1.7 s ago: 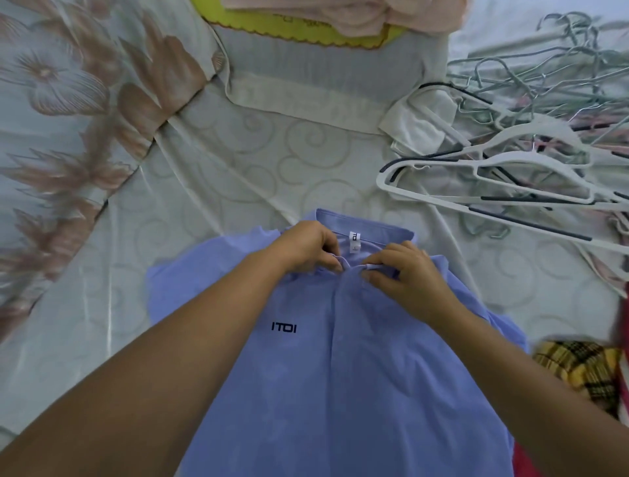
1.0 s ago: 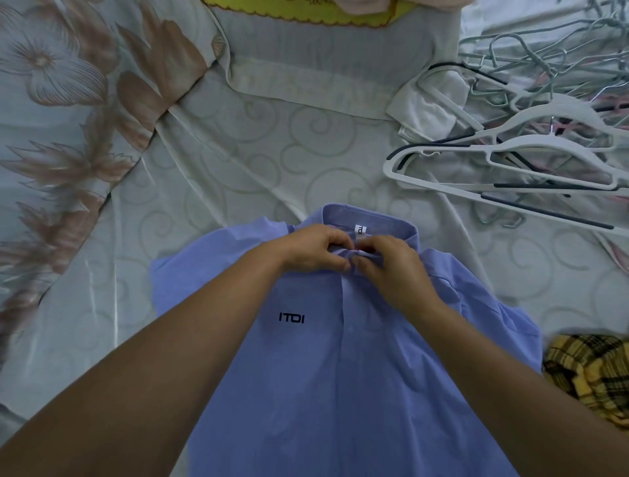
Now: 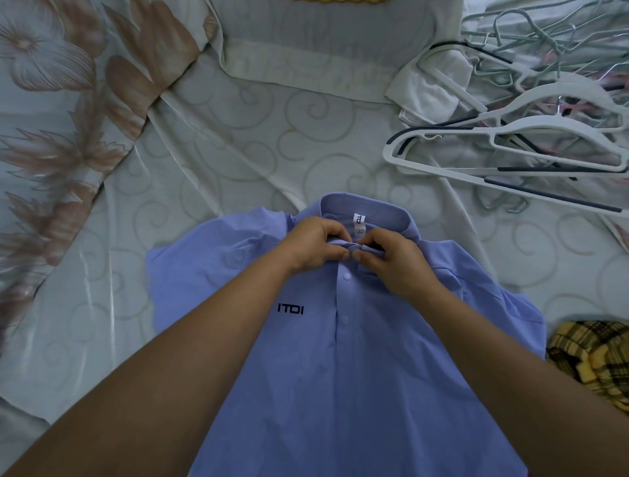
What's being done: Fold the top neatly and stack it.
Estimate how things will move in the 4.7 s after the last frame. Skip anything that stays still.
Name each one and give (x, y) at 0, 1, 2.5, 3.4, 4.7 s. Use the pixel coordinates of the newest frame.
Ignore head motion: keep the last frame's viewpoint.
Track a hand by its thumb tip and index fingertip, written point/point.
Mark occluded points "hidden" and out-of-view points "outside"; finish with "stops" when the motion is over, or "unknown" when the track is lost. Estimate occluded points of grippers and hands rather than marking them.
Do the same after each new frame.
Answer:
left hand: (351, 251)/(352, 244) (348, 244)/(352, 241) (354, 237)/(355, 241) (352, 238)/(354, 241) (227, 211)/(213, 203)
right hand: (350, 248)/(358, 251) (351, 247)/(361, 249) (356, 246)/(367, 245) (354, 247)/(359, 243) (485, 216)/(498, 230)

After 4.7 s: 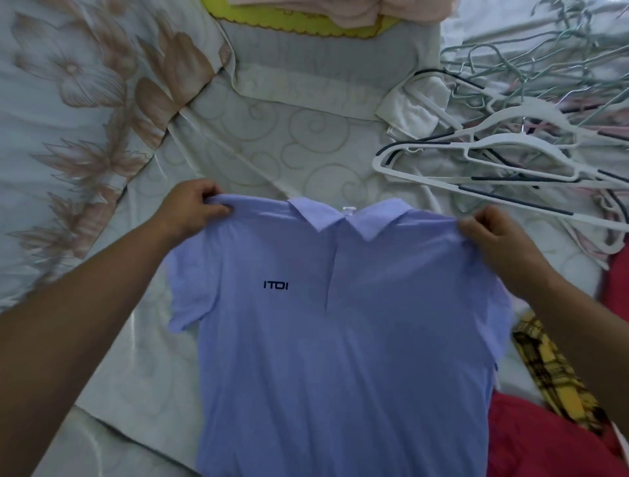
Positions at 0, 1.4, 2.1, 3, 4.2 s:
lavender polo shirt: (342, 349) (334, 426) (334, 395) (319, 384) hidden
left hand: (237, 210)/(225, 203) (194, 456)/outside (237, 260)/(223, 240) (191, 214)/(184, 223) unknown
right hand: (458, 216)/(467, 227) (474, 474)/outside (437, 279)/(456, 262) (459, 228)/(467, 240) unknown

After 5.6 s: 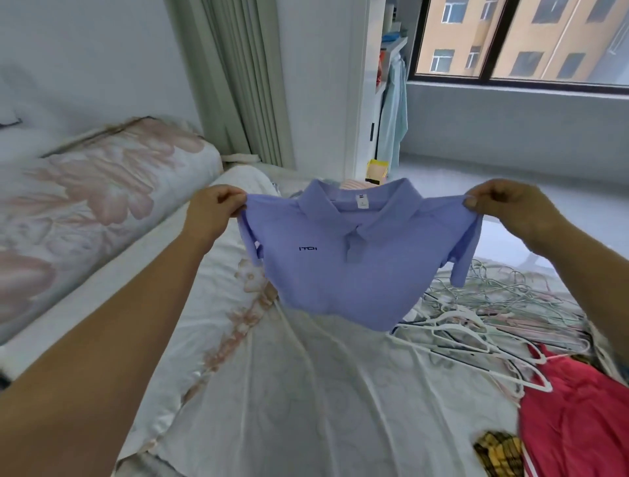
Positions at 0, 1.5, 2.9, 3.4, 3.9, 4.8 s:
lavender polo shirt: (356, 266) (350, 432) (356, 425) (370, 419) (366, 411) (371, 422)
left hand: (240, 197)/(247, 199) (239, 465)/outside (294, 459)/(289, 449) (291, 402)/(295, 403) (296, 330)/(291, 330) outside
right hand: (464, 201)/(467, 198) (445, 459)/outside (384, 444)/(386, 448) (350, 463)/(351, 466) (354, 463)/(353, 468) outside

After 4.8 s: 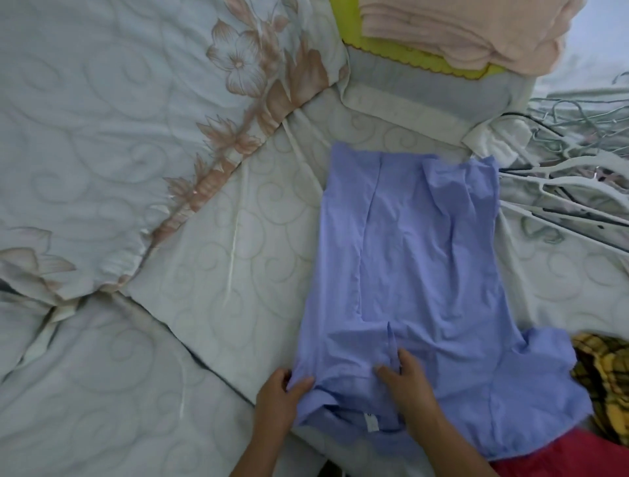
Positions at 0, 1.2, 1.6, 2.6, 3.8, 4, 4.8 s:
lavender polo shirt: (413, 300) (405, 304) (405, 305) (375, 276) (373, 305) (371, 309) (382, 259)
left hand: (309, 377)/(293, 391) (377, 360)/(379, 346) (374, 323)/(416, 340) (359, 359)/(353, 340) (307, 379)/(281, 370) (312, 386)/(293, 401) (331, 282)/(332, 285)
right hand: (375, 365)/(382, 367) (548, 383)/(584, 380) (421, 350)/(428, 340) (435, 164)/(444, 155) (426, 405)/(432, 414) (409, 414)/(423, 437) (443, 289)/(439, 296)

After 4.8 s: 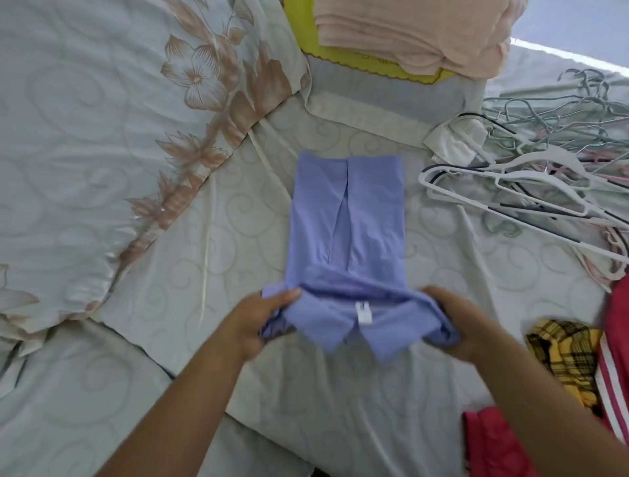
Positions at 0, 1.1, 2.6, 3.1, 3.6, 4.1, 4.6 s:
lavender polo shirt: (349, 266) (352, 315) (358, 327) (359, 322) (358, 320) (380, 311) outside
left hand: (301, 292)/(302, 295) (289, 375)/(286, 368) (325, 259)/(316, 240) (314, 259)/(301, 278) (321, 254)/(316, 264) (344, 250)/(347, 250) outside
right hand: (409, 291)/(405, 297) (402, 393)/(407, 391) (397, 267)/(408, 253) (402, 265)/(409, 286) (395, 261)/(392, 268) (443, 269)/(439, 268) outside

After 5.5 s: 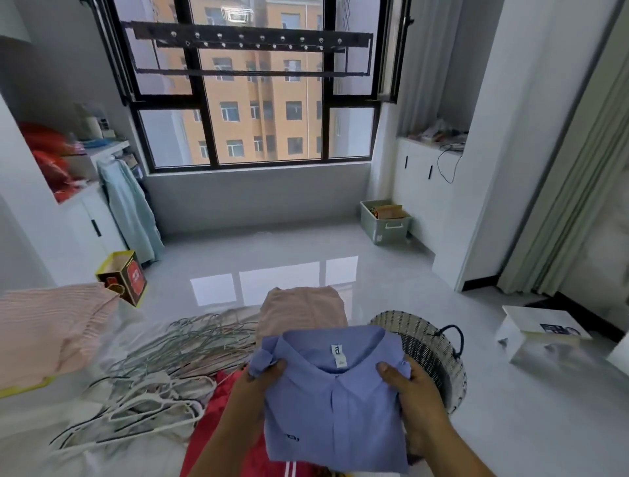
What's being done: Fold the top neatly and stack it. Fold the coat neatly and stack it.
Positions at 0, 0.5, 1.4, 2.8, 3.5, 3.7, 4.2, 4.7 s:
lavender polo shirt: (334, 398) (358, 339) (310, 291) (307, 304) (303, 316) stops
red jacket with white stripes: (236, 443) (236, 443) (236, 443) (236, 443) outside outside (247, 469) (273, 473)
left hand: (293, 360)/(281, 356) (316, 316)/(304, 314) (280, 276)/(277, 276) (264, 376)/(266, 374) outside outside outside/(258, 454) outside
right hand: (366, 363)/(370, 369) (380, 302)/(392, 309) (322, 268)/(325, 275) (321, 317)/(326, 307) (290, 433)/(293, 431) (256, 457)/(249, 456) (289, 438)/(277, 469) (241, 408)/(230, 399)

